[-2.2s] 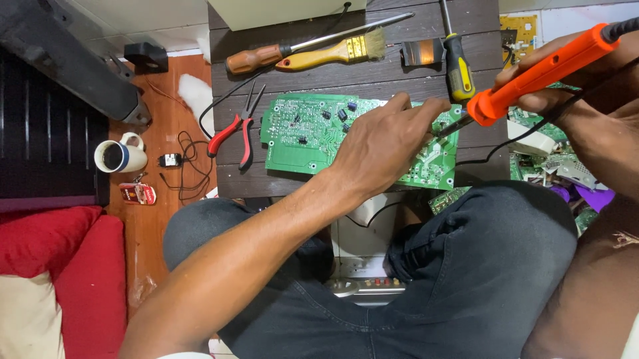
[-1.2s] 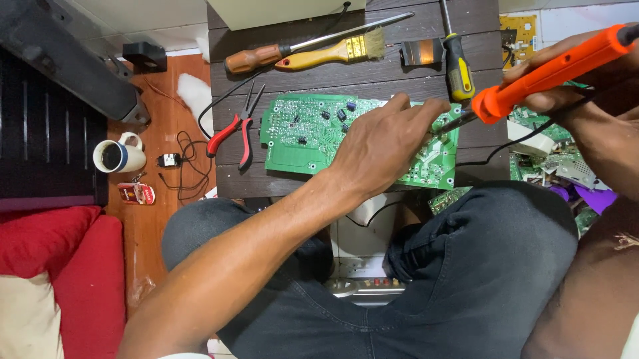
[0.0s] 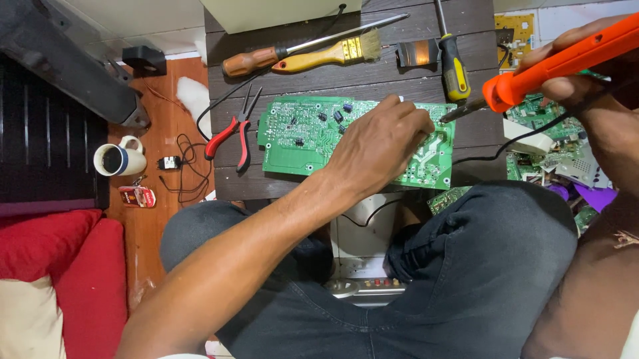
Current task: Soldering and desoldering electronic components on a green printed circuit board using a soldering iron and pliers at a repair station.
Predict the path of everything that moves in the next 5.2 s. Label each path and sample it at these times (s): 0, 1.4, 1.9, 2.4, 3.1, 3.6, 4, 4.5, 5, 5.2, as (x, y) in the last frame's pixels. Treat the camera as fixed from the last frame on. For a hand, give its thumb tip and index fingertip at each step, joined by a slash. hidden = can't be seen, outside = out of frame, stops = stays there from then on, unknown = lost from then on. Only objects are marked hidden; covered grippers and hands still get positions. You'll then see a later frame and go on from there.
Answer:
orange soldering iron: (549, 68) (527, 83) (527, 84) (530, 82) (531, 82) (528, 83) (529, 82) (534, 80) (530, 80) (529, 81)
left hand: (422, 135)/(423, 131) (417, 131)/(424, 126) (418, 133)/(428, 125) (418, 132)/(428, 124) (411, 125)/(435, 100) (395, 127)/(441, 98) (398, 125)/(441, 99) (395, 125)/(444, 101) (408, 138)/(453, 100) (411, 133)/(452, 100)
right hand: (540, 73)/(547, 48) (514, 88)/(528, 66) (513, 95)/(533, 73) (517, 95)/(537, 64) (526, 94)/(549, 60) (522, 94)/(547, 58) (520, 93)/(544, 58) (527, 90)/(554, 54) (520, 94)/(543, 61) (516, 92)/(538, 62)

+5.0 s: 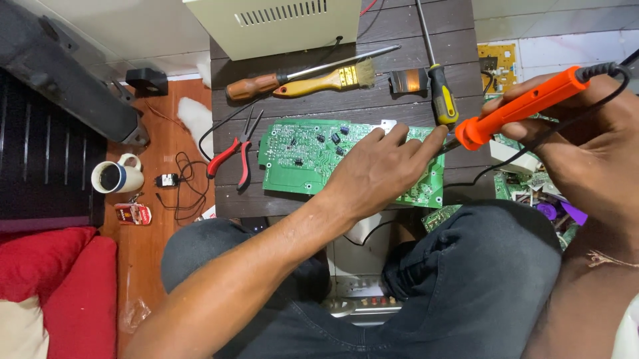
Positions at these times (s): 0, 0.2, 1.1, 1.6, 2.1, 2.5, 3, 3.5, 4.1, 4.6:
left hand: (402, 161)/(443, 127) (405, 156)/(442, 127) (393, 153)/(435, 126) (390, 155)/(432, 128) (392, 154)/(431, 130) (389, 154)/(431, 129) (393, 154)/(431, 131) stops
right hand: (502, 124)/(521, 96) (498, 122)/(516, 96) (495, 123)/(508, 97) (497, 122)/(509, 99) (498, 123)/(509, 102) (505, 122)/(518, 98) (499, 125)/(515, 101) (499, 126)/(519, 98) (500, 126)/(515, 103) (499, 129)/(512, 106)

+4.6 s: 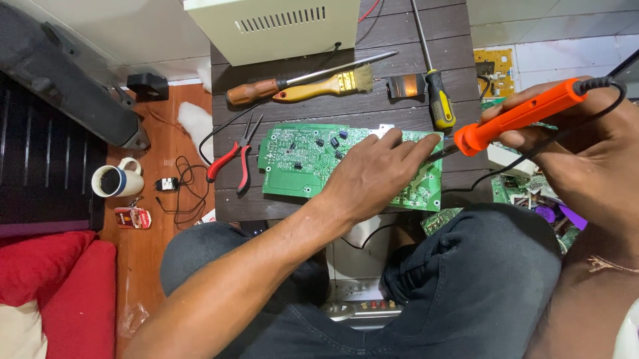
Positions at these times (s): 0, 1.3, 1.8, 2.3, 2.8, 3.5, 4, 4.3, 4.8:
orange soldering iron: (508, 120) (507, 120) (511, 118) (512, 117) (515, 114) (531, 106) (553, 108) (556, 109) (557, 97)
left hand: (396, 159)/(433, 134) (396, 160)/(433, 135) (391, 161)/(433, 134) (396, 160)/(432, 134) (395, 160)/(430, 136) (396, 152)/(423, 131) (388, 140)/(406, 113) (369, 122)/(376, 90) (379, 137)/(369, 142)
right hand: (497, 134)/(510, 111) (496, 133)/(509, 107) (501, 125)/(510, 106) (504, 127)/(521, 102) (507, 122)/(529, 98) (523, 117)/(533, 97) (540, 112)/(556, 88) (544, 115)/(560, 87) (542, 106)/(554, 86)

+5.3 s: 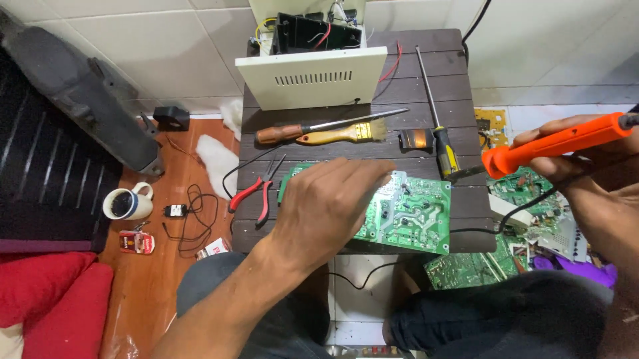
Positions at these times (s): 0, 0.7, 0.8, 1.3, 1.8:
orange soldering iron: (543, 147) (576, 134) (573, 139) (574, 146) (562, 151)
left hand: (378, 173)/(385, 171) (415, 223)/(418, 210) (415, 216)/(418, 204) (420, 216)/(415, 206) (416, 208)/(414, 207)
right hand: (529, 154)/(542, 130) (560, 140)/(582, 118) (561, 143)/(582, 120) (564, 153)/(592, 127) (552, 157)/(579, 133)

